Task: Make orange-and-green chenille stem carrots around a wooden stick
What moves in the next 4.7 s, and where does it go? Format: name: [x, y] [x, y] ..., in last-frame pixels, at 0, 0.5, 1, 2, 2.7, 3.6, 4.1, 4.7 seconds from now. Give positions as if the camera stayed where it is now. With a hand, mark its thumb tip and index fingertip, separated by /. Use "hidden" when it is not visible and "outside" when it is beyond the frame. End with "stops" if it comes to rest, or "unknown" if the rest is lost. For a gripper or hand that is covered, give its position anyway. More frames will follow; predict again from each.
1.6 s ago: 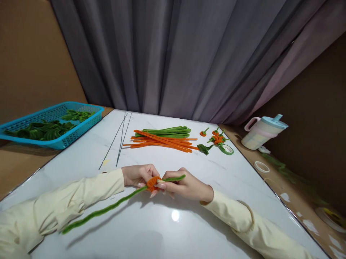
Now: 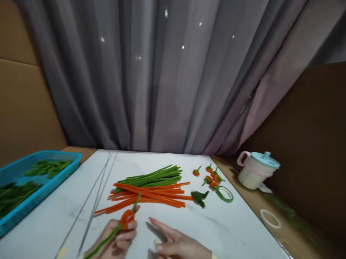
orange chenille coil on green stem: [127, 218] [130, 207] [129, 207] [163, 204] [162, 204] [161, 202] [168, 217] [166, 214]
wooden stick: hidden hidden [160, 251] [193, 258] [192, 253] [194, 250] [190, 246] [189, 243]
left hand: [128, 220]/[125, 218] [132, 211]/[129, 209] [132, 208]/[132, 206] [165, 203]/[162, 202] [164, 202]/[161, 200] [163, 201]/[159, 198] [171, 216]/[169, 218] [170, 213]/[169, 217]

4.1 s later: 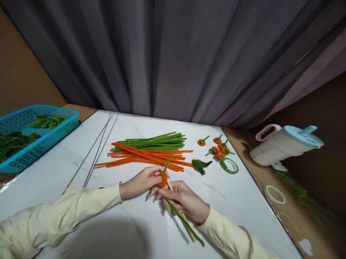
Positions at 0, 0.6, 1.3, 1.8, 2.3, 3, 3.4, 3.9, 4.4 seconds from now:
orange chenille coil on green stem: [163, 180] [162, 177] [160, 171] [159, 171] [159, 172] [162, 178] [161, 183] [161, 180] [163, 180]
wooden stick: [181, 211] [179, 208] [180, 206] [179, 206] [174, 201] [151, 197] stops
left hand: [166, 180]/[165, 180] [166, 176]/[165, 179] [162, 171]/[159, 175] [160, 171]/[166, 170] [163, 171]/[163, 174] [162, 179]/[162, 173] [160, 185]/[167, 174] [161, 180]/[168, 175] [163, 181]/[167, 184]
right hand: [160, 188]/[159, 199] [161, 188]/[166, 195] [161, 188]/[165, 194] [163, 185]/[164, 194] [167, 174]/[164, 175] [167, 183]/[167, 172] [160, 189]/[161, 182] [164, 187]/[163, 179] [168, 187]/[163, 190]

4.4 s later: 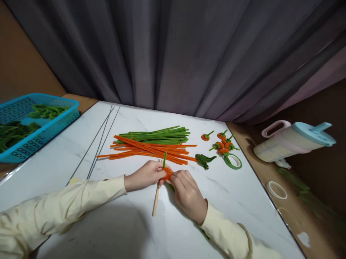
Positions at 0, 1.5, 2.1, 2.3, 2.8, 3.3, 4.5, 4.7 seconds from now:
orange chenille coil on green stem: [167, 173] [169, 172] [176, 180] [179, 183] [179, 188] [178, 191] [182, 200] [184, 210]
left hand: [167, 174]/[171, 178] [170, 173]/[170, 169] [167, 185]/[178, 184] [166, 190]/[178, 193] [160, 197]/[186, 201] [168, 191]/[179, 180] [175, 198]/[183, 193] [175, 208]/[189, 204]
right hand: [173, 181]/[167, 183] [173, 172]/[171, 172] [185, 180]/[182, 176] [191, 185]/[189, 185] [192, 191]/[186, 186] [195, 190]/[190, 194] [187, 197]/[186, 193] [189, 210]/[184, 202]

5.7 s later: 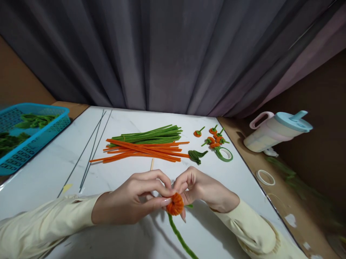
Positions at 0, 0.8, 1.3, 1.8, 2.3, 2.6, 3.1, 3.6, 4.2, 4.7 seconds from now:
orange chenille coil on green stem: [175, 204] [169, 178] [168, 174] [163, 177] [166, 180] [164, 173] [165, 173] [166, 181] [166, 182] [166, 187]
left hand: [167, 200]/[173, 203] [166, 176]/[170, 174] [162, 176]/[167, 173] [161, 185]/[166, 170] [166, 179]/[167, 175] [158, 172]/[164, 174] [161, 180]/[168, 168] [163, 181]/[168, 181] [166, 180]/[164, 177] [165, 183]/[164, 179]
right hand: [180, 206]/[173, 203] [172, 182]/[172, 184] [176, 177]/[172, 181] [175, 183]/[172, 192] [174, 178]/[170, 181] [171, 174]/[174, 178] [170, 171]/[173, 182] [172, 179]/[174, 190] [171, 179]/[170, 182] [175, 179]/[171, 190]

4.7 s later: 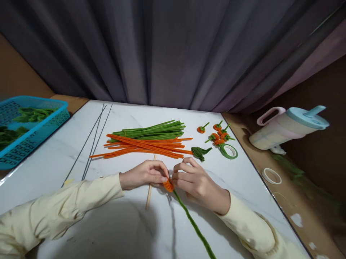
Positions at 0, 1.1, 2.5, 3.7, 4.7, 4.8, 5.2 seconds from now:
orange chenille coil on green stem: [169, 185] [169, 172] [176, 196] [176, 195] [177, 191] [177, 190] [180, 192]
left hand: [168, 180]/[167, 177] [167, 171]/[165, 166] [165, 195]/[178, 202] [175, 191]/[176, 193] [169, 202]/[184, 200] [169, 202]/[184, 200] [169, 197]/[181, 195]
right hand: [179, 177]/[175, 188] [177, 191]/[177, 178] [180, 197]/[176, 205] [188, 209]/[179, 205] [183, 197]/[181, 205] [183, 199]/[181, 205] [187, 204]/[176, 199]

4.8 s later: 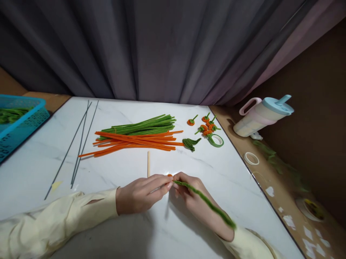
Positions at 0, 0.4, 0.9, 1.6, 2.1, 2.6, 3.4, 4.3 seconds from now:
orange chenille coil on green stem: [170, 178] [173, 179] [167, 177] [168, 180] [167, 181] [160, 180] [165, 171] [169, 163]
left hand: [163, 190]/[177, 186] [163, 185]/[174, 181] [166, 174]/[168, 178] [166, 177]/[169, 181] [165, 179]/[171, 178] [161, 174]/[165, 174] [162, 167]/[166, 168] [160, 160]/[167, 159]
right hand: [177, 186]/[174, 191] [180, 189]/[170, 186] [177, 176]/[171, 179] [180, 187]/[169, 187] [183, 190]/[171, 192] [169, 179]/[166, 186] [165, 166]/[168, 169] [174, 169]/[173, 162]

